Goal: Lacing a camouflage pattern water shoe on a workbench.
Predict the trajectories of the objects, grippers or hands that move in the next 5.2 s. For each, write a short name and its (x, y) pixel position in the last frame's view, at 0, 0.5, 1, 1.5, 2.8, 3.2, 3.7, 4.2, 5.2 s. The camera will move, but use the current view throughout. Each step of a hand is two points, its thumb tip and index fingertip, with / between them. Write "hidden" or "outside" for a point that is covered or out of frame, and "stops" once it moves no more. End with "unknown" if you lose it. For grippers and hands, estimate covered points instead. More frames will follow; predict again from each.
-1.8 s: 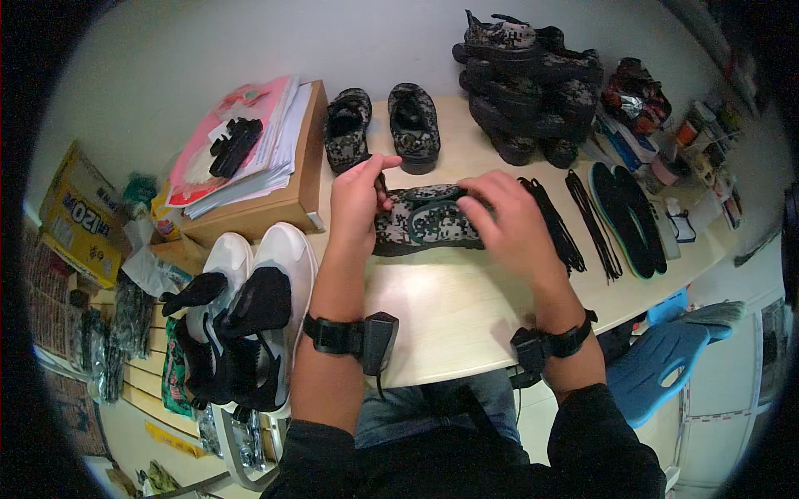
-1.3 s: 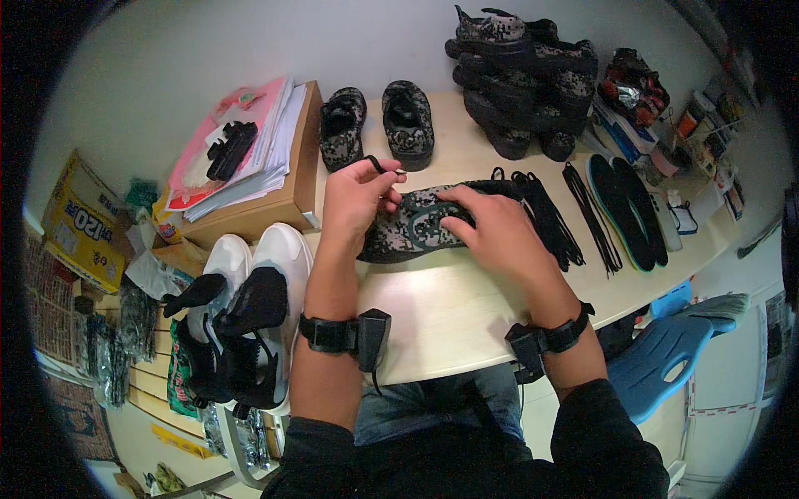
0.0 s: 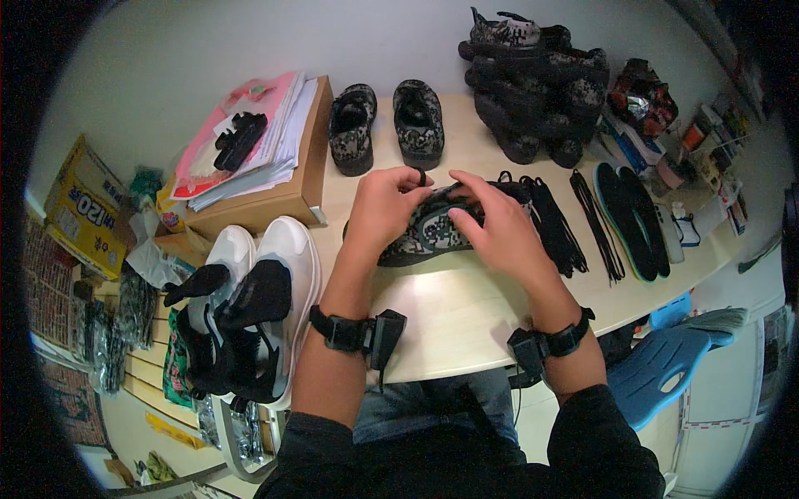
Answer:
black shoelace: (422, 178) (422, 173) (425, 175) (453, 175) (436, 180) (432, 184) (448, 158) (455, 241) (428, 249)
left hand: (425, 191)/(422, 185) (423, 187)/(419, 173) (421, 181)/(417, 174) (417, 170)/(420, 159) (342, 140)/(346, 125) (389, 150)/(395, 131) (390, 154)/(393, 144) (408, 170)/(407, 162) (432, 170)/(437, 187)
right hand: (456, 215)/(458, 173) (453, 207)/(452, 197) (426, 204)/(424, 198) (587, 162)/(574, 166) (571, 149)/(568, 169) (492, 182)/(497, 162) (595, 159)/(579, 177) (561, 306)/(546, 307) (447, 247)/(435, 230)

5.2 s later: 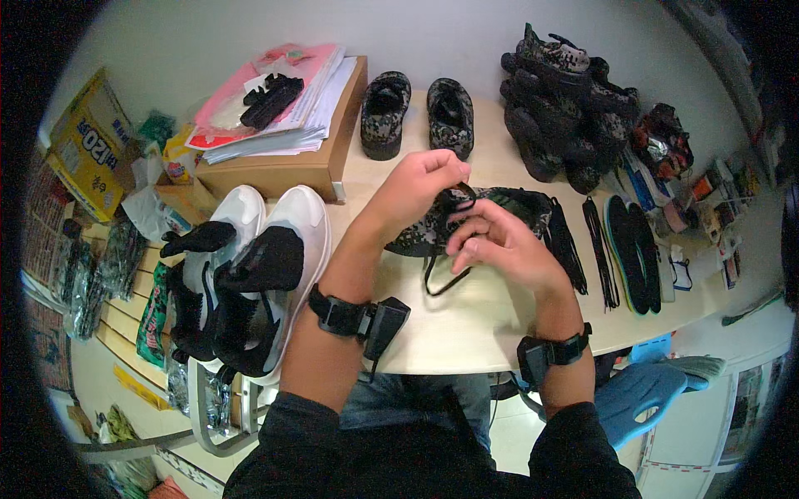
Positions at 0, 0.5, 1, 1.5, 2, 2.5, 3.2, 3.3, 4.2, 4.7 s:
black shoelace: (446, 243) (491, 216) (526, 176) (539, 181) (495, 197) (500, 191) (476, 201) (471, 201) (458, 203) (456, 205)
left hand: (464, 167)/(465, 184) (463, 162)/(463, 187) (437, 137)/(445, 169) (434, 139)/(438, 171) (428, 148)/(424, 154) (449, 215)/(442, 214) (459, 205)/(455, 200) (458, 206)/(455, 199) (445, 208)/(459, 204) (447, 214)/(454, 208)
right hand: (465, 244)/(455, 225) (504, 235)/(490, 245) (643, 220)/(638, 232) (681, 232)/(681, 242) (523, 193)/(508, 200) (504, 207)/(497, 196) (490, 211)/(490, 198) (483, 213)/(482, 202) (469, 220)/(463, 212) (465, 223)/(462, 213)

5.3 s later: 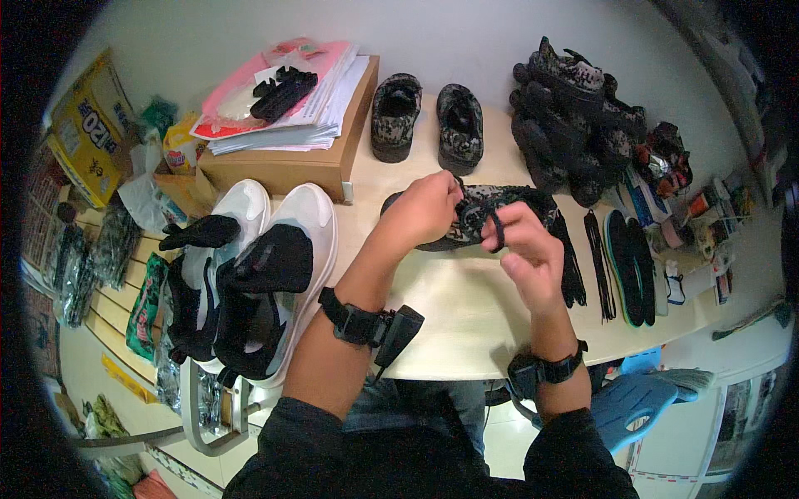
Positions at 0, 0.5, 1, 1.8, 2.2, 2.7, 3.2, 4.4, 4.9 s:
black shoelace: (481, 216) (454, 212) (451, 194) (497, 200) (485, 195) (480, 193) (471, 189) (468, 189) (466, 198)
left hand: (455, 195)/(451, 198) (440, 156)/(455, 162) (449, 153)/(465, 157) (484, 173)/(506, 177) (419, 135)/(432, 152) (421, 135)/(422, 154) (397, 130)/(406, 144) (375, 133)/(386, 145) (437, 168)/(433, 174)
right hand: (497, 255)/(497, 242) (528, 208)/(526, 192) (517, 210)/(520, 208) (531, 204)/(527, 206) (596, 192)/(586, 193) (583, 198)/(575, 198) (596, 198)/(588, 194) (594, 201)/(590, 197) (614, 202)/(609, 198)

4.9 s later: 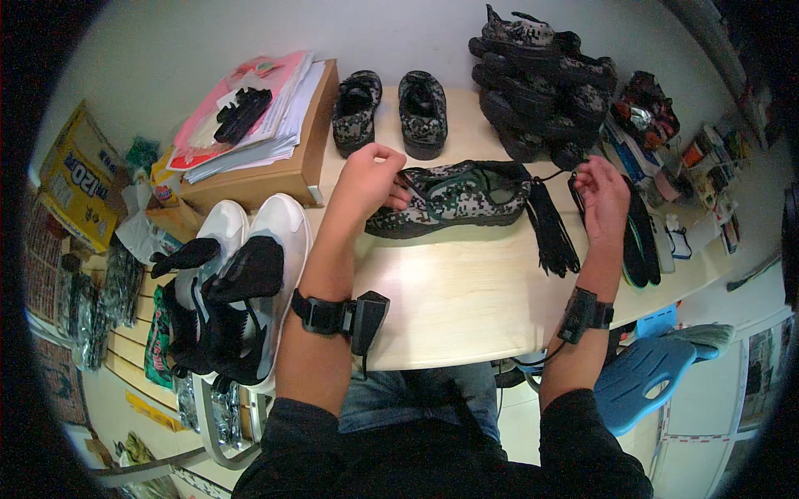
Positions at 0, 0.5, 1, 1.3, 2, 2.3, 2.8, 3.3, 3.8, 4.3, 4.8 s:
black shoelace: (437, 182) (431, 179) (431, 174) (436, 176) (434, 179) (477, 174) (490, 171) (513, 178) (473, 182) (465, 184) (489, 184)
left hand: (401, 157)/(400, 163) (411, 160)/(408, 164) (417, 166)/(413, 169) (417, 163)/(412, 166) (413, 164)/(406, 167) (409, 165)/(403, 168) (409, 162)/(404, 164) (404, 160)/(403, 163) (424, 158)/(427, 160) (423, 158)/(438, 169) (425, 164)/(432, 166)
right hand: (594, 161)/(589, 158) (483, 164)/(480, 159) (465, 159)/(455, 153) (468, 173)/(463, 173) (461, 184)/(462, 174) (497, 136)/(492, 130) (587, 136)/(583, 132) (629, 168)/(627, 168) (555, 135)/(546, 138) (583, 137)/(574, 138) (620, 152)/(610, 154)

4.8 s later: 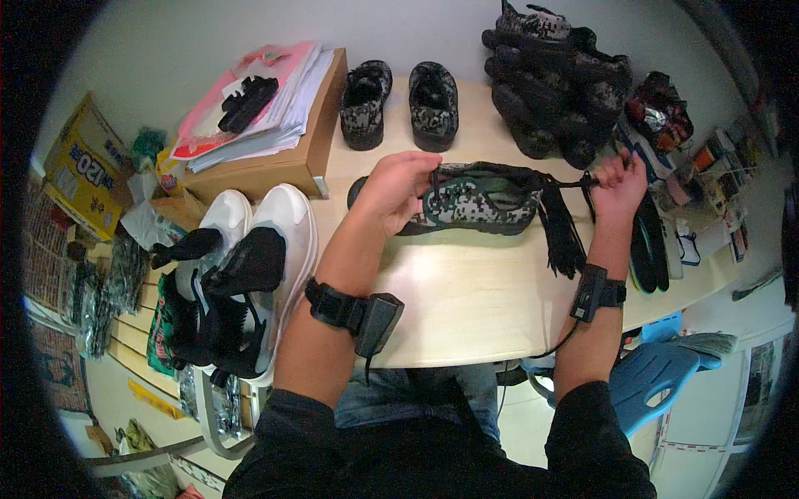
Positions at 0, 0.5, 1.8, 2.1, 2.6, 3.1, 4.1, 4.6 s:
camouflage shoe: (453, 200) (447, 189) (438, 183) (439, 183) (439, 181) (439, 181) (439, 181) (445, 198)
black shoelace: (499, 178) (435, 178) (436, 173) (440, 188) (453, 159) (436, 184) (416, 194) (435, 173)
left hand: (433, 156)/(441, 158) (435, 155)/(442, 150) (425, 148)/(431, 144) (423, 149)/(430, 144) (436, 157)/(435, 141) (408, 120)/(431, 138) (413, 124)/(431, 142) (428, 125)/(448, 152)
right hand: (634, 151)/(624, 153) (495, 159)/(502, 159) (446, 187)/(454, 218) (445, 182)/(443, 208) (462, 178)/(448, 187) (479, 268)/(466, 272) (451, 245)/(455, 240) (468, 189)/(467, 175)

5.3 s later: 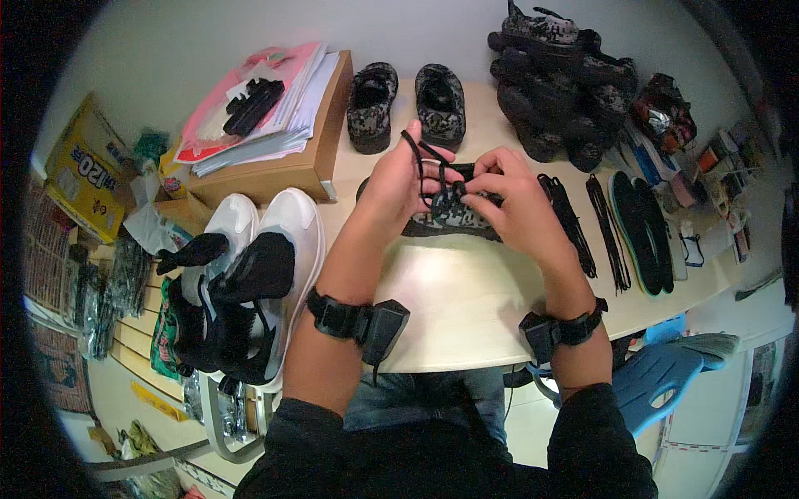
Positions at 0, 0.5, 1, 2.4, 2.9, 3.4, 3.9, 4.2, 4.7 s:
black shoelace: (434, 175) (428, 170) (431, 172) (439, 183) (437, 184) (510, 187) (449, 189) stops
left hand: (414, 121)/(450, 160) (406, 116)/(452, 156) (417, 116)/(457, 164) (436, 127)/(454, 170) (436, 129)/(450, 169) (447, 168)/(455, 162) (446, 154)/(461, 165) (443, 157)/(458, 169) (442, 162)/(454, 170)
right hand: (471, 205)/(473, 192) (468, 207)/(473, 195) (468, 207)/(473, 193) (476, 192)/(468, 205) (473, 201)/(475, 209) (635, 140)/(630, 144) (500, 196)/(501, 192) (505, 205)/(502, 200) (507, 207)/(507, 202)

